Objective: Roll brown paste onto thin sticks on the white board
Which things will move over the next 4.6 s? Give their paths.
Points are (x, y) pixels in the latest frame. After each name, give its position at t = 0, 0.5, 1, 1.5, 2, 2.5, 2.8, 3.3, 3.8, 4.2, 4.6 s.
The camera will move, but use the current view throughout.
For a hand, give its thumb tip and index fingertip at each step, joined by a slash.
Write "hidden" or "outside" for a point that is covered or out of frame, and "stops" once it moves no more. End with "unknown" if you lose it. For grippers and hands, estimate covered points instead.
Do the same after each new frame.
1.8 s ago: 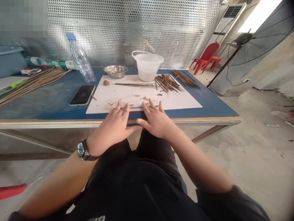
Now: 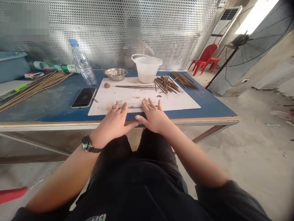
left hand: (138, 123)/(128, 103) (137, 118)/(128, 99) (139, 129)/(130, 106) (139, 129)/(130, 106) (138, 129)/(129, 105) (140, 121)/(129, 100) (138, 126)/(130, 104) (138, 125)/(130, 104) (136, 122)/(129, 102) (135, 123)/(127, 104) (135, 127)/(128, 106)
right hand: (133, 114)/(142, 102) (131, 112)/(139, 99) (134, 120)/(142, 105) (136, 121)/(143, 106) (138, 122)/(145, 106) (134, 110)/(142, 100) (139, 116)/(145, 104) (138, 116)/(145, 103) (138, 114)/(145, 101) (134, 117)/(141, 104) (138, 122)/(143, 108)

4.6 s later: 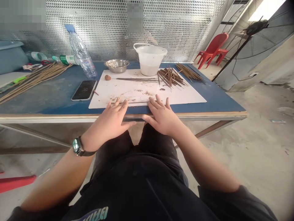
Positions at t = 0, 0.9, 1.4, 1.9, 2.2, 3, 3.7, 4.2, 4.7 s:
left hand: (136, 121)/(129, 100) (141, 122)/(132, 99) (141, 123)/(131, 101) (140, 124)/(130, 99) (140, 117)/(129, 95) (140, 115)/(129, 95) (138, 121)/(128, 98) (136, 116)/(127, 95) (135, 117)/(127, 97)
right hand: (140, 115)/(145, 101) (138, 113)/(143, 99) (140, 116)/(147, 102) (140, 117)/(146, 101) (137, 108)/(145, 95) (141, 104)/(147, 94) (143, 108)/(149, 96) (139, 107)/(146, 94) (139, 108)/(146, 97)

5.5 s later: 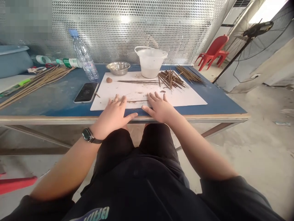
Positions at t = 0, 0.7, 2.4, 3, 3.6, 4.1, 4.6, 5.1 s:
thin stick coated in brown paste: (137, 101) (132, 102) (131, 96) (137, 100) stops
left hand: (138, 114)/(127, 96) (129, 107)/(123, 92) (116, 95)/(115, 93) (137, 114)/(130, 99) (133, 113)/(127, 98) (131, 115)/(124, 99) (131, 115)/(124, 99) (133, 110)/(125, 96)
right hand: (140, 105)/(148, 95) (131, 96)/(141, 90) (138, 85)/(141, 86) (141, 109)/(149, 96) (142, 108)/(148, 97) (144, 111)/(149, 97) (144, 111)/(149, 99) (141, 102)/(146, 95)

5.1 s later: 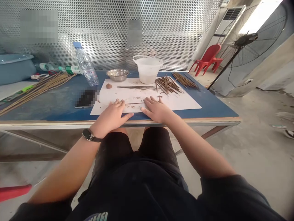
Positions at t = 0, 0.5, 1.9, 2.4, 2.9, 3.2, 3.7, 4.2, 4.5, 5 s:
right hand: (139, 107)/(144, 100) (139, 104)/(144, 99) (141, 108)/(145, 100) (138, 106)/(144, 99) (139, 110)/(144, 102) (141, 110)/(145, 102) (140, 107)/(145, 99) (137, 106)/(144, 100) (140, 114)/(144, 104) (140, 112)/(146, 102)

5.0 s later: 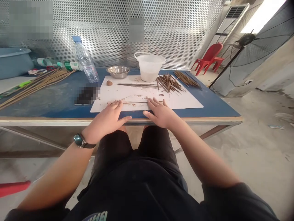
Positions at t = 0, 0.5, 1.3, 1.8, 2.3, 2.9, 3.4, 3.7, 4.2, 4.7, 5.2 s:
right hand: (141, 110)/(147, 100) (143, 106)/(147, 98) (137, 107)/(145, 99) (138, 106)/(145, 98) (138, 103)/(145, 98) (141, 106)/(147, 98) (141, 105)/(147, 97) (142, 110)/(148, 99) (137, 114)/(145, 102) (134, 114)/(142, 103) (135, 114)/(141, 101)

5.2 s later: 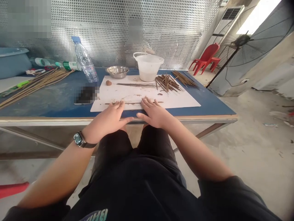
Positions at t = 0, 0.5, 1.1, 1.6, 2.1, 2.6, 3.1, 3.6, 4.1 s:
right hand: (134, 113)/(140, 100) (135, 108)/(142, 99) (136, 107)/(143, 98) (139, 109)/(146, 97) (141, 110)/(147, 99) (144, 114)/(147, 100) (146, 114)/(148, 100) (146, 110)/(150, 99) (142, 109)/(147, 99)

